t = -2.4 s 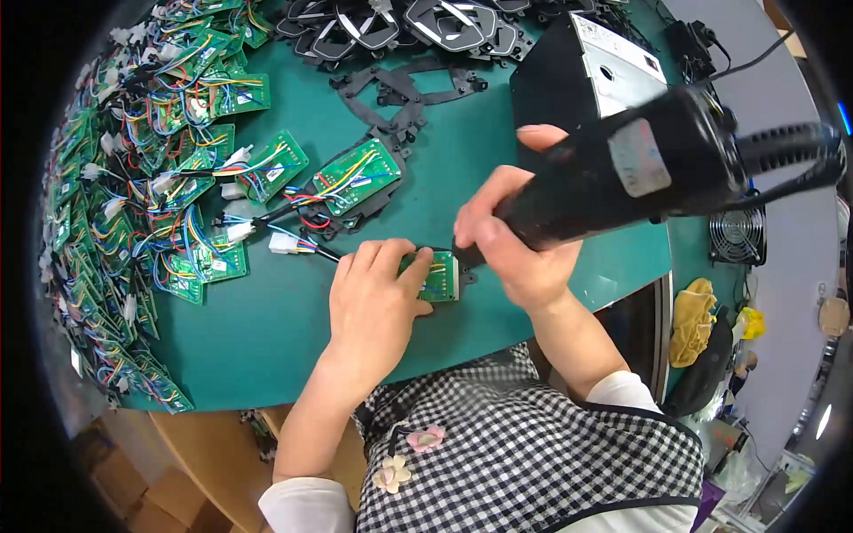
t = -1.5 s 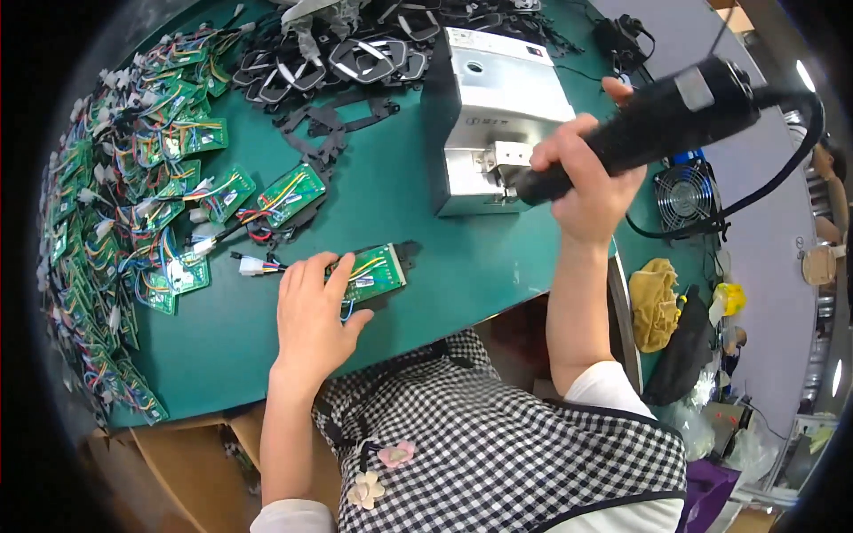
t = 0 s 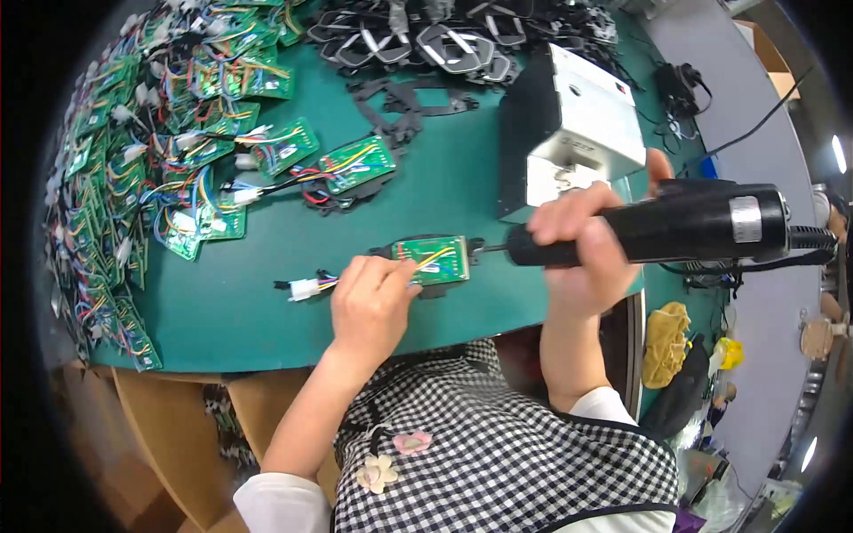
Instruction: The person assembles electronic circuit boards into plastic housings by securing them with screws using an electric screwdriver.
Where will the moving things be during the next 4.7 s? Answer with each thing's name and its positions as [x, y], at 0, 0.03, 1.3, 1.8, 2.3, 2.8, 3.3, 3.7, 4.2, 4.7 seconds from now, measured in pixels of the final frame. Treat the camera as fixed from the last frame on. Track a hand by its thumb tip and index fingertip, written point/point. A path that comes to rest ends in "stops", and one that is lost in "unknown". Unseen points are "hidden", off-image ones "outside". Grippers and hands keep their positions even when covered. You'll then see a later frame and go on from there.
black electric screwdriver: [653, 229] [632, 224] [683, 220] [545, 268] [508, 290] [660, 263] [593, 218] [589, 240] [584, 213] [594, 233]
wired circuit board on black frame: [429, 261] [428, 262] [425, 254] [426, 250] [420, 241] [412, 229] [416, 211] stops
left hand: [411, 290]/[411, 267] [412, 290]/[412, 271] [393, 272]/[398, 250] [411, 267]/[412, 252] [408, 268]/[410, 263] [384, 239]/[380, 232] [404, 107]/[401, 78] [423, 43]/[424, 45] [433, 100]/[423, 72] [384, 285]/[376, 271]
right hand: [590, 217]/[641, 145] [559, 220]/[616, 139] [636, 207]/[677, 158] [442, 271]/[526, 169] [385, 314]/[370, 239] [552, 291]/[595, 192] [517, 232]/[551, 174] [529, 252]/[557, 200] [516, 229]/[543, 179] [538, 228]/[573, 180]

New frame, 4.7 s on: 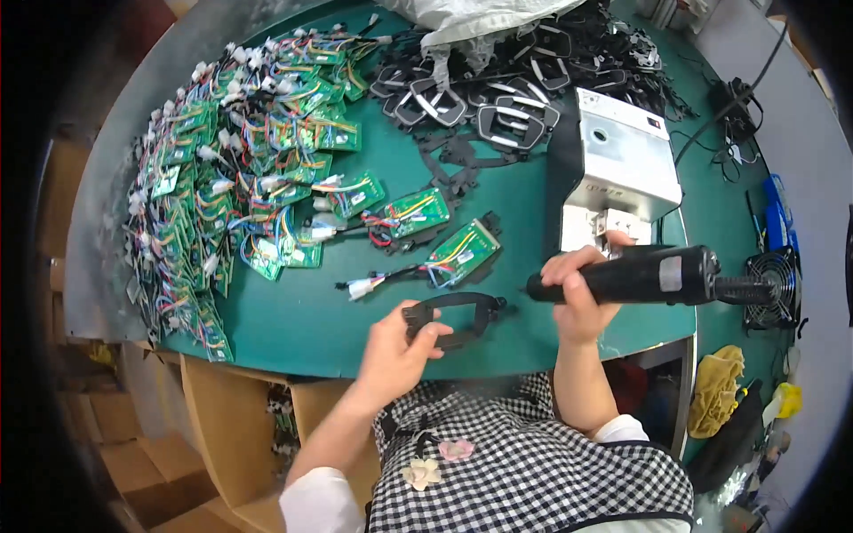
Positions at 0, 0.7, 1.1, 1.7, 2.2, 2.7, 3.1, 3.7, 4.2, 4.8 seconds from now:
black electric screwdriver: [626, 277] [735, 316] [729, 285] [633, 270] [612, 246] [588, 245] [742, 237] [631, 280] [721, 298] [607, 282]
green circuit board with wires: [355, 196] [343, 176] [295, 285] [477, 317] [480, 319] [479, 319] [490, 314] [494, 314] [488, 313] [484, 316]
black plastic frame: [453, 320] [469, 318] [469, 318] [487, 316] [488, 317] [498, 315] [506, 314] [507, 312] [504, 312] [489, 330]
left hand: [437, 313]/[434, 302] [344, 194]/[331, 152] [317, 296]/[282, 251] [466, 343]/[464, 300] [470, 348]/[466, 302] [469, 346]/[465, 300] [475, 341]/[473, 302] [474, 342]/[477, 302] [472, 338]/[466, 292] [471, 345]/[459, 323]
right hand: [571, 272]/[611, 226] [698, 292]/[749, 246] [662, 253]/[722, 191] [556, 275]/[624, 200] [523, 274]/[567, 197] [497, 292]/[508, 219] [688, 221]/[734, 178] [547, 306]/[592, 233] [654, 286]/[708, 225] [517, 291]/[586, 195]

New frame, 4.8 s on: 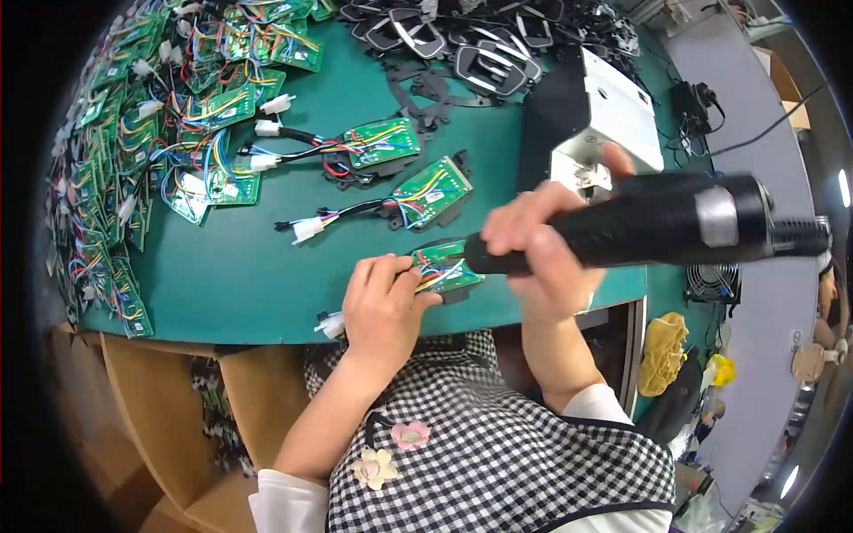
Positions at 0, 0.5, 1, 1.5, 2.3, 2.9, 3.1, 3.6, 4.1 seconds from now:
black electric screwdriver: [626, 227] [494, 162] [711, 179] [589, 262] [681, 288] [636, 238] [624, 229] [620, 227] [617, 219]
green circuit board with wires: [444, 266] [436, 287] [447, 260] [447, 261] [445, 185] [434, 187] stops
black plastic frame: [450, 282] [457, 272] [465, 261] [463, 232] [458, 180] [447, 191] stops
black plastic frame: [418, 93] [418, 93] [418, 93] [418, 93] [418, 93] [423, 108] [420, 114] [434, 131] hidden
left hand: [427, 301]/[415, 275] [433, 303]/[423, 279] [416, 294]/[413, 227] [430, 291]/[426, 222] [428, 224]/[418, 169] [411, 90]/[380, 78] [410, 84]/[385, 79] [427, 89]/[418, 58] [475, 263]/[478, 260]
right hand: [535, 230]/[597, 140] [408, 242]/[407, 185] [660, 166]/[695, 132] [484, 275]/[555, 171] [653, 288]/[696, 214] [587, 235]/[617, 189] [578, 230]/[604, 185] [575, 229]/[597, 189] [583, 216]/[610, 177]

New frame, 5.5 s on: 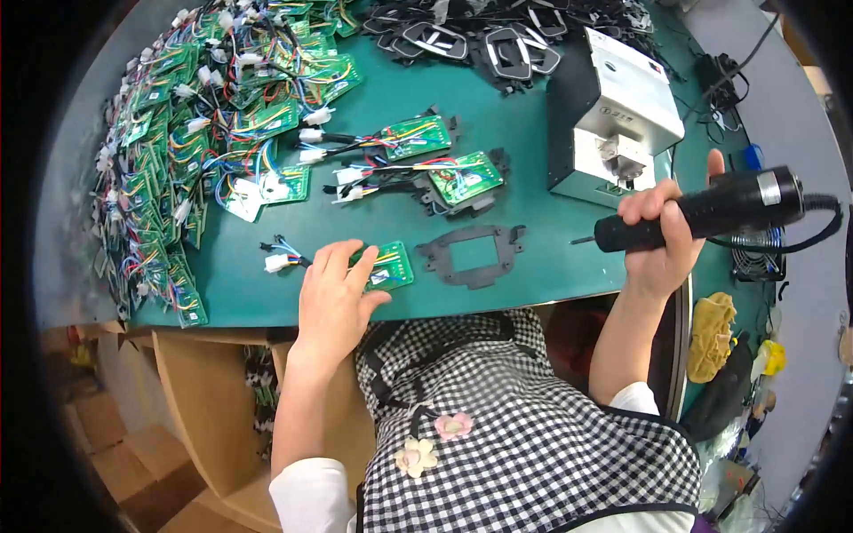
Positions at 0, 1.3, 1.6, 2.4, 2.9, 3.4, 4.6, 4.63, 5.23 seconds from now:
black electric screwdriver: [704, 213] [631, 205] [752, 193] [638, 210] [755, 193] [638, 198] [483, 167] [501, 157] [722, 166]
black plastic frame: [471, 256] [493, 269] [496, 255] [497, 253] [498, 253] [495, 273] hidden hidden [502, 250]
green circuit board with wires: [380, 268] [483, 264] [480, 257] [484, 254] [483, 252] [491, 256] hidden hidden [488, 251]
left hand: [373, 298]/[371, 253] [467, 296]/[465, 250] [467, 291]/[460, 242] [461, 291]/[462, 250] [461, 285]/[465, 247] [473, 285]/[474, 261] [468, 284]/[465, 262] [471, 284]/[468, 262] [470, 283]/[462, 223]
right hand: [670, 209]/[706, 152] [518, 235]/[537, 148] [726, 161]/[763, 139] [540, 238]/[568, 162] [724, 162]/[759, 138] [547, 208]/[607, 121] [433, 245]/[422, 211] [440, 243]/[429, 202] [667, 159]/[702, 113]

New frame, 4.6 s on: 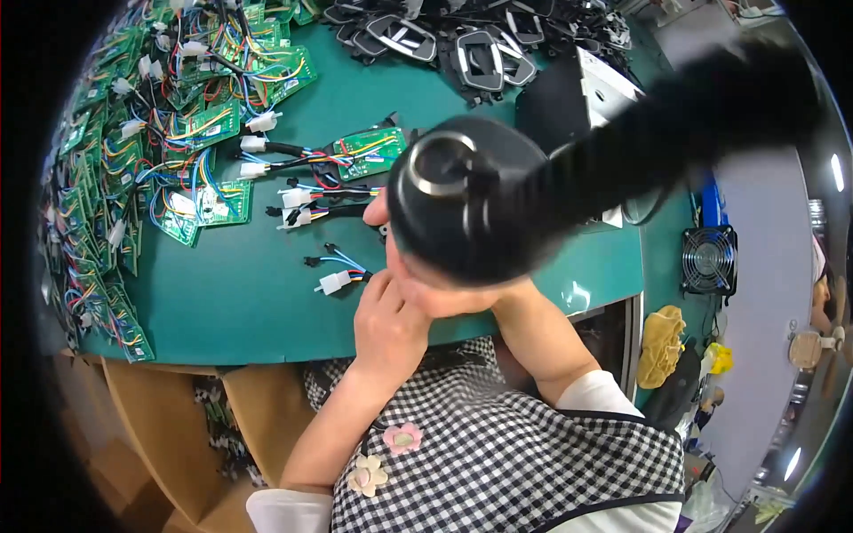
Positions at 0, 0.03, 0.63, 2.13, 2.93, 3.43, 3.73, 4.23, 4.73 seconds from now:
black electric screwdriver: [467, 200] [487, 189] [706, 215] [686, 336] [634, 267] [632, 256] [626, 255] [590, 208] [467, 222]
wired circuit board on black frame: [430, 214] [430, 214] [430, 214] [430, 214] [432, 248] [406, 185] [371, 154] [417, 210] hidden
wired circuit board on black frame: [368, 152] [368, 152] [368, 152] [368, 152] [368, 152] [368, 152] [368, 152] [420, 188] hidden
green circuit board with wires: [431, 203] [431, 203] [431, 203] [431, 203] [434, 235] [405, 177] [372, 147] [420, 228] hidden
black plastic frame: [443, 207] [443, 207] [443, 207] [443, 207] [436, 236] [411, 171] [378, 149] [429, 219] hidden
black plastic frame: hidden hidden [466, 271] [478, 267] [441, 224] [410, 167] [379, 139] [435, 237] hidden
green circuit board with wires: hidden hidden [451, 273] [462, 268] [427, 225] [391, 177] [364, 147] [420, 245] hidden
left hand: [428, 306]/[427, 285] [432, 306]/[430, 285] [430, 304]/[426, 245] [438, 310]/[434, 241] [435, 258]/[374, 216] [411, 233]/[366, 156] [387, 180]/[314, 159] [410, 255]/[378, 187] [384, 292]/[346, 228]
right hand: [406, 288]/[393, 247] [414, 285]/[401, 236] [656, 206]/[693, 158] [659, 359]/[713, 268] [586, 283]/[604, 225] [592, 266]/[607, 218] [585, 266]/[597, 216] [527, 259]/[547, 174] [437, 262]/[435, 200]

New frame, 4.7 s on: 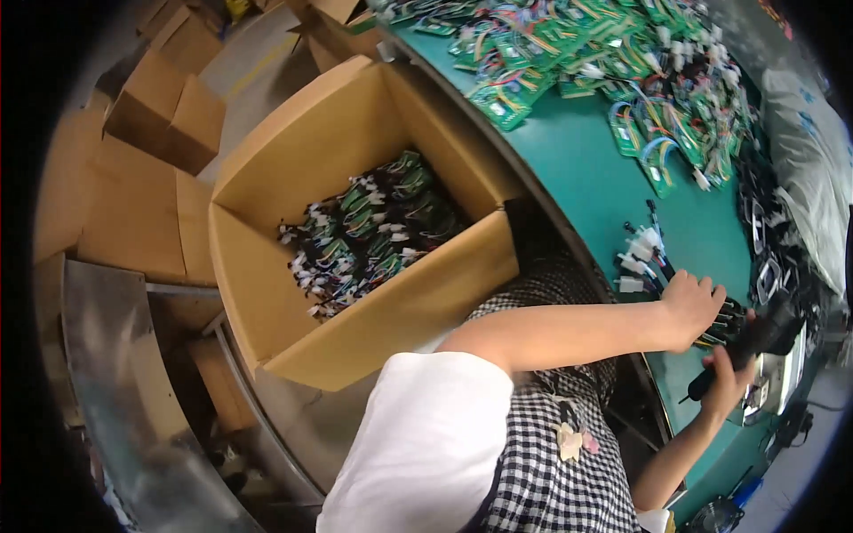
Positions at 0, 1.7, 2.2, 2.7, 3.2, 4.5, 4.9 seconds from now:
black electric screwdriver: [746, 346] [760, 379] [752, 414] [751, 431] [726, 304] [803, 429] [784, 415]
black plastic frame with silver trim: hidden hidden [783, 291] [776, 298] [738, 290] [718, 321] [718, 321]
black plastic frame with silver trim: hidden hidden hidden [784, 310] hidden [718, 372] [718, 372]
green circuit board with wires: [656, 167] [656, 167] [656, 167] [656, 167] [656, 167] [719, 230] [694, 301]
left hand: [678, 330]/[709, 284] [371, 194]/[352, 183] [757, 291]/[767, 284] [771, 269]/[765, 268] [709, 285]/[707, 280] [702, 247]/[730, 216] [679, 314]/[711, 289]
right hand: [720, 348]/[739, 323] [732, 360]/[760, 353] [739, 386]/[760, 390] [744, 401]/[759, 401] [719, 338]/[742, 313] [793, 406]/[810, 396] [780, 394]/[792, 387]

